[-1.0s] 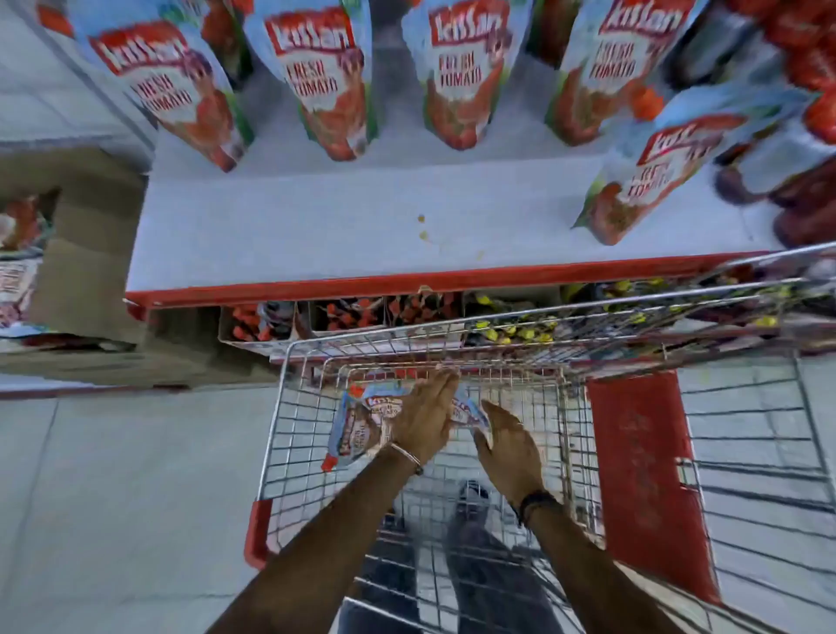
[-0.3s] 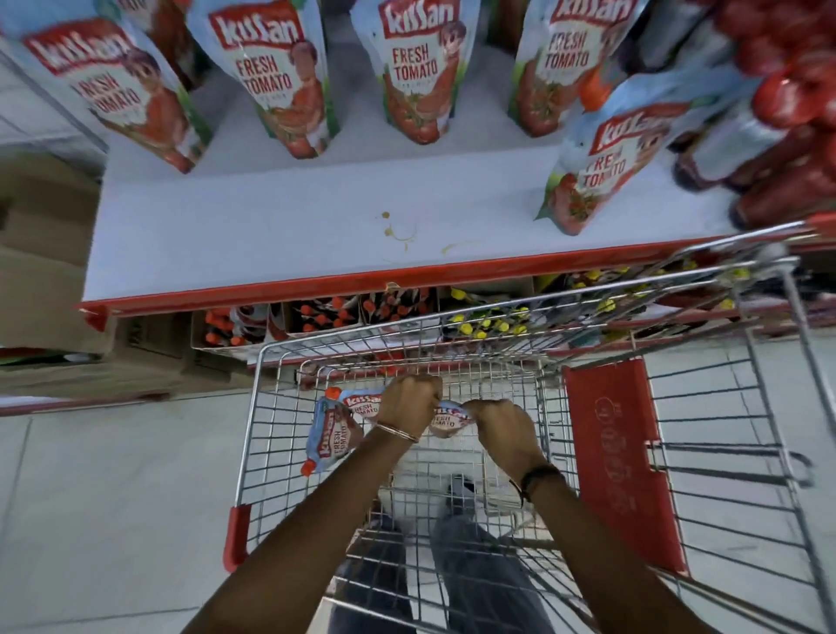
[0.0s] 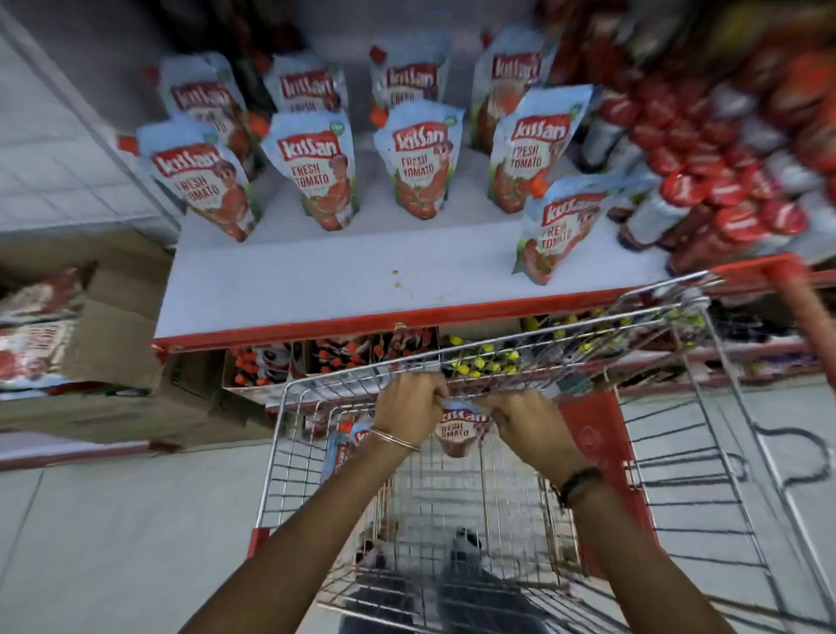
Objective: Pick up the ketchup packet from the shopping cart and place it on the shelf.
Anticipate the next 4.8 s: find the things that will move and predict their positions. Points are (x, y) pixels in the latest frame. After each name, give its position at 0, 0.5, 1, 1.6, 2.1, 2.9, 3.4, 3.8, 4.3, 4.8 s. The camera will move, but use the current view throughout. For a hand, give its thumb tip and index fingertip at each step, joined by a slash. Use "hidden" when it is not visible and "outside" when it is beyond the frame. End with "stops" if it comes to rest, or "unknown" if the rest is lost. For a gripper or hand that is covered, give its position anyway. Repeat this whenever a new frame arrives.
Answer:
blue Kissan ketchup pouch: (458, 427) (458, 286) (442, 246) stops
blue Kissan ketchup pouch: (362, 431) (362, 431) (362, 431) (362, 431) (374, 432) (375, 433) (333, 374) (300, 269) (310, 254) (288, 252)
left hand: (437, 395)/(448, 396) (418, 228)/(429, 232) (409, 186)/(423, 189) (393, 216)/(397, 199) (353, 414)/(363, 399) (346, 428)/(352, 421) (285, 337)/(297, 338) (245, 219)/(258, 224) (262, 208)/(274, 211) (241, 238)/(238, 215)
right hand: (501, 414)/(482, 407) (509, 222)/(488, 217) (486, 187)/(469, 182) (467, 217)/(468, 183) (388, 416)/(389, 394) (410, 419)/(390, 412) (368, 332)/(356, 323) (340, 208)/(328, 199) (347, 203)/(336, 197) (315, 235)/(316, 214)

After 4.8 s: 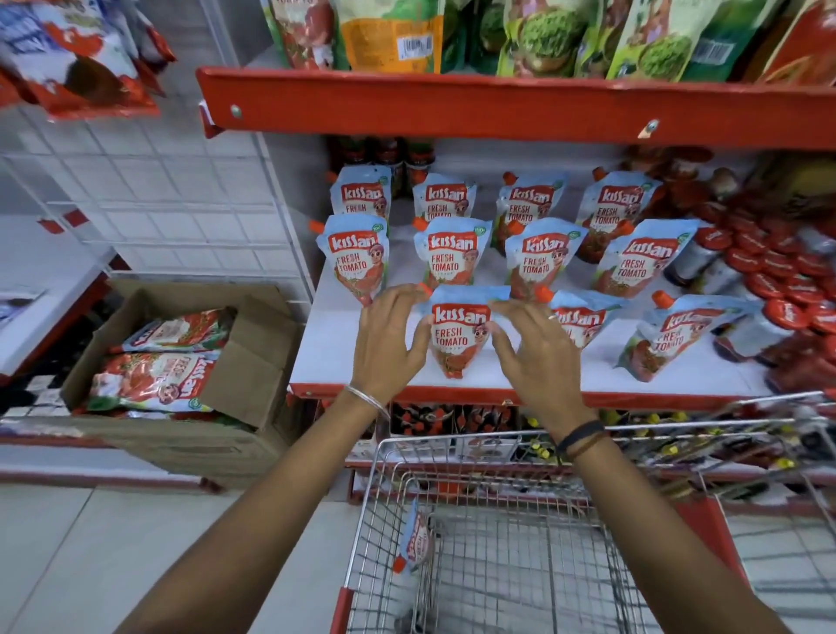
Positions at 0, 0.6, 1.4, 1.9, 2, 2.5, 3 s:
blue Kissan ketchup pouch: (415, 540) (414, 529) (427, 535) (389, 457) (372, 426) (345, 340) (346, 330)
left hand: (425, 315)/(423, 296) (406, 541)/(398, 525) (407, 527)/(415, 527) (360, 424)/(367, 422) (345, 390)/(347, 388) (317, 301)/(316, 303) (327, 287)/(327, 289)
right hand: (495, 322)/(495, 304) (432, 507)/(412, 484) (456, 521)/(442, 517) (422, 420)/(412, 416) (407, 386)/(398, 381) (366, 300)/(364, 293) (371, 291)/(365, 287)

